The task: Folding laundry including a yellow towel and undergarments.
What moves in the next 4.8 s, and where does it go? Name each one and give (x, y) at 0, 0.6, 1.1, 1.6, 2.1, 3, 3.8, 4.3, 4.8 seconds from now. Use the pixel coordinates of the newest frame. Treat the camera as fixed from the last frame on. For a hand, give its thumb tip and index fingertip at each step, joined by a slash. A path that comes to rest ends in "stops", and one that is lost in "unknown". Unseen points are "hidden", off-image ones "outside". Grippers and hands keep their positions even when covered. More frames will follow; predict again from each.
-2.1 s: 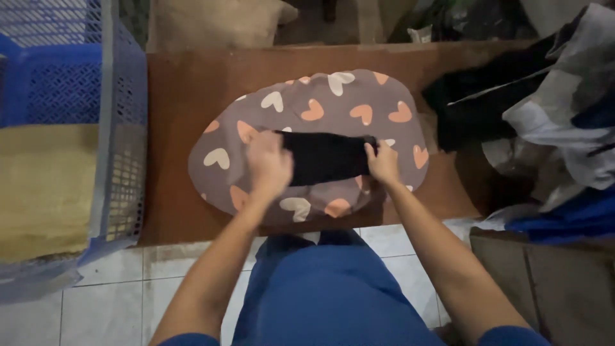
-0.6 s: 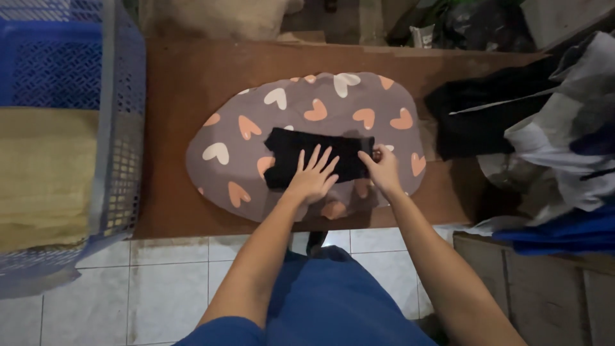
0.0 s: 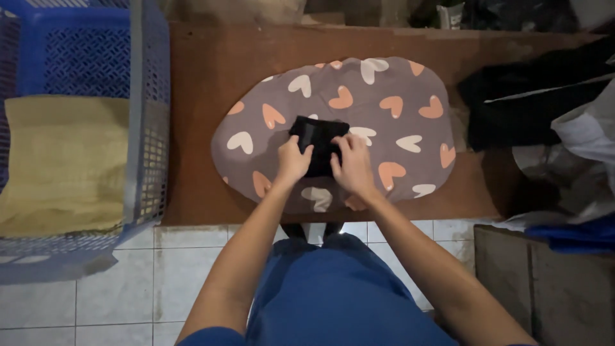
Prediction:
black underwear: (319, 146) (323, 143) (320, 142) (274, 131) (223, 80) (183, 29) (181, 57) stops
left hand: (312, 144)/(299, 139) (309, 150)/(297, 135) (312, 144)/(290, 137) (258, 123)/(262, 102) (219, 84)/(208, 65) (180, 50)/(163, 27) (324, 96)/(329, 73) outside outside
right hand: (334, 156)/(336, 140) (336, 152)/(348, 127) (332, 147)/(333, 143) (313, 95)/(293, 110) (231, 74)/(242, 67) (207, 34)/outside (340, 114)/(351, 81) outside outside

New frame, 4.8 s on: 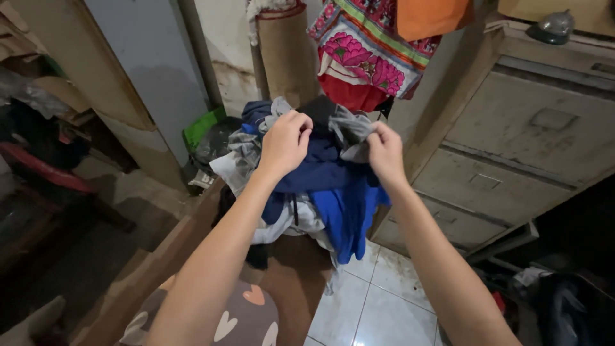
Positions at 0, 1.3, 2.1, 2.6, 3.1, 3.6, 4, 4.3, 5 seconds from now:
gray boxer briefs with black waistband: (353, 133) outside outside outside outside outside outside outside outside
left hand: (309, 133)/(309, 131) outside outside outside outside outside outside outside outside
right hand: (370, 137)/(364, 135) outside/(81, 342) outside outside outside outside outside outside outside

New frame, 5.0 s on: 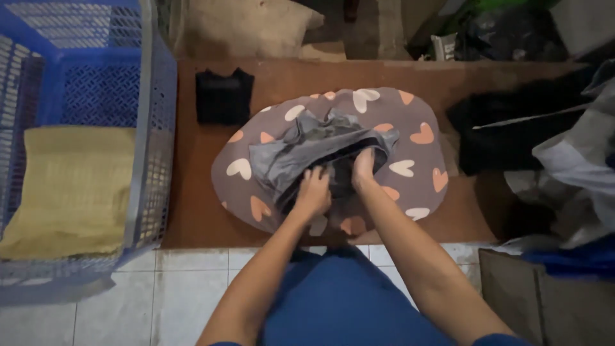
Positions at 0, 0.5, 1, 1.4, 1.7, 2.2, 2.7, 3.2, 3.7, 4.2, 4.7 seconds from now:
gray boxer briefs with black waistband: (320, 154) (324, 149) (340, 139) (334, 191) (333, 193) (349, 139) (337, 169) (348, 154) (345, 162) (336, 117) (338, 160)
left hand: (326, 188)/(327, 172) (306, 145)/(297, 134) (286, 117)/(288, 113) (284, 186)/(285, 179) (278, 162)/(282, 156) (265, 120)/(277, 113) (263, 155)/(249, 158) (280, 164)/(276, 137) (257, 145)/(251, 152) (235, 57)/(236, 37) (264, 203)/(273, 191)
right hand: (369, 139)/(361, 136) (345, 146)/(349, 139) (391, 123)/(383, 115) (384, 183)/(384, 177) (393, 159)/(390, 149) (432, 128)/(420, 119) (410, 145)/(422, 149) (420, 127)/(431, 106) (443, 130)/(438, 112) (463, 88)/(465, 86) (404, 215)/(408, 198)

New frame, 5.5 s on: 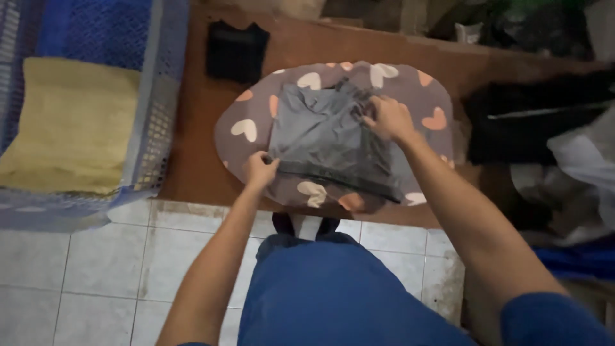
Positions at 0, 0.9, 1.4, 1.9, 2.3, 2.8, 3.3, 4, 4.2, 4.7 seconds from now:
gray boxer briefs with black waistband: (332, 141) (330, 135) (341, 130) (394, 119) (412, 135) (372, 123) (370, 129) (365, 141) (363, 140) (359, 141)
left hand: (279, 160)/(269, 157) (279, 155)/(269, 151) (275, 124)/(270, 116) (340, 111)/(341, 94) (358, 76)/(360, 71) (352, 64)/(354, 58) (346, 79)/(349, 68) (331, 130)/(335, 118) (330, 122)/(316, 119) (333, 130)/(327, 127)
right hand: (362, 120)/(368, 107) (290, 83)/(286, 81) (345, 60)/(343, 54) (535, 67)/(539, 60) (502, 58)/(494, 52) (435, 74)/(434, 69) (428, 79)/(425, 79) (409, 143)/(403, 137) (392, 111)/(396, 103) (334, 101)/(331, 86)

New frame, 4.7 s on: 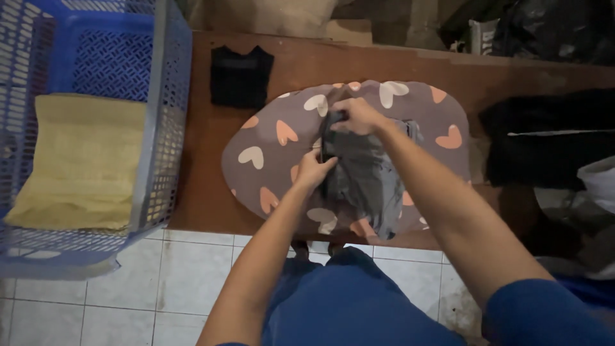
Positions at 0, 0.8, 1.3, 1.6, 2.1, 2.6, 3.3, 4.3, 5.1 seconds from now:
gray boxer briefs with black waistband: (363, 171) (377, 170) (347, 203) (342, 220) (336, 210) (343, 212) (364, 207) (363, 186) (356, 181)
left hand: (336, 160)/(330, 155) (381, 159)/(382, 139) (360, 198)/(364, 168) (347, 206)/(349, 181) (348, 209)/(350, 184) (354, 209)/(344, 182) (307, 183)/(322, 168) (355, 209)/(360, 182) (318, 216)/(323, 204)
right hand: (337, 131)/(333, 114) (395, 173)/(389, 127) (403, 194)/(406, 179) (399, 214)/(394, 201) (400, 207)/(398, 190) (402, 207)/(410, 194) (390, 199)/(411, 178) (400, 202)/(410, 191) (407, 221)/(400, 208)

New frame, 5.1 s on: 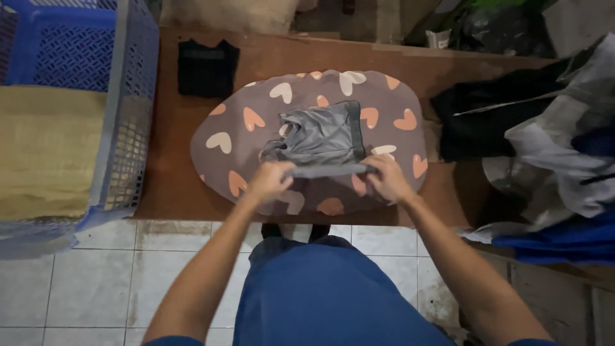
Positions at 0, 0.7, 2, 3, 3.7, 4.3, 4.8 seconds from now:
gray boxer briefs with black waistband: (321, 142) (337, 62) (331, 151) (332, 161) (329, 183) stops
left hand: (289, 179)/(293, 168) (286, 8)/(289, 4) (319, 114)/(321, 95) (302, 144)/(307, 135) (295, 208)/(300, 195) (329, 199)/(330, 170) (314, 189)/(310, 160)
right hand: (370, 176)/(363, 164) (405, 46)/(403, 36) (366, 117)/(372, 98) (377, 145)/(380, 137) (374, 187)/(377, 180) (337, 192)/(347, 163) (376, 176)/(382, 175)

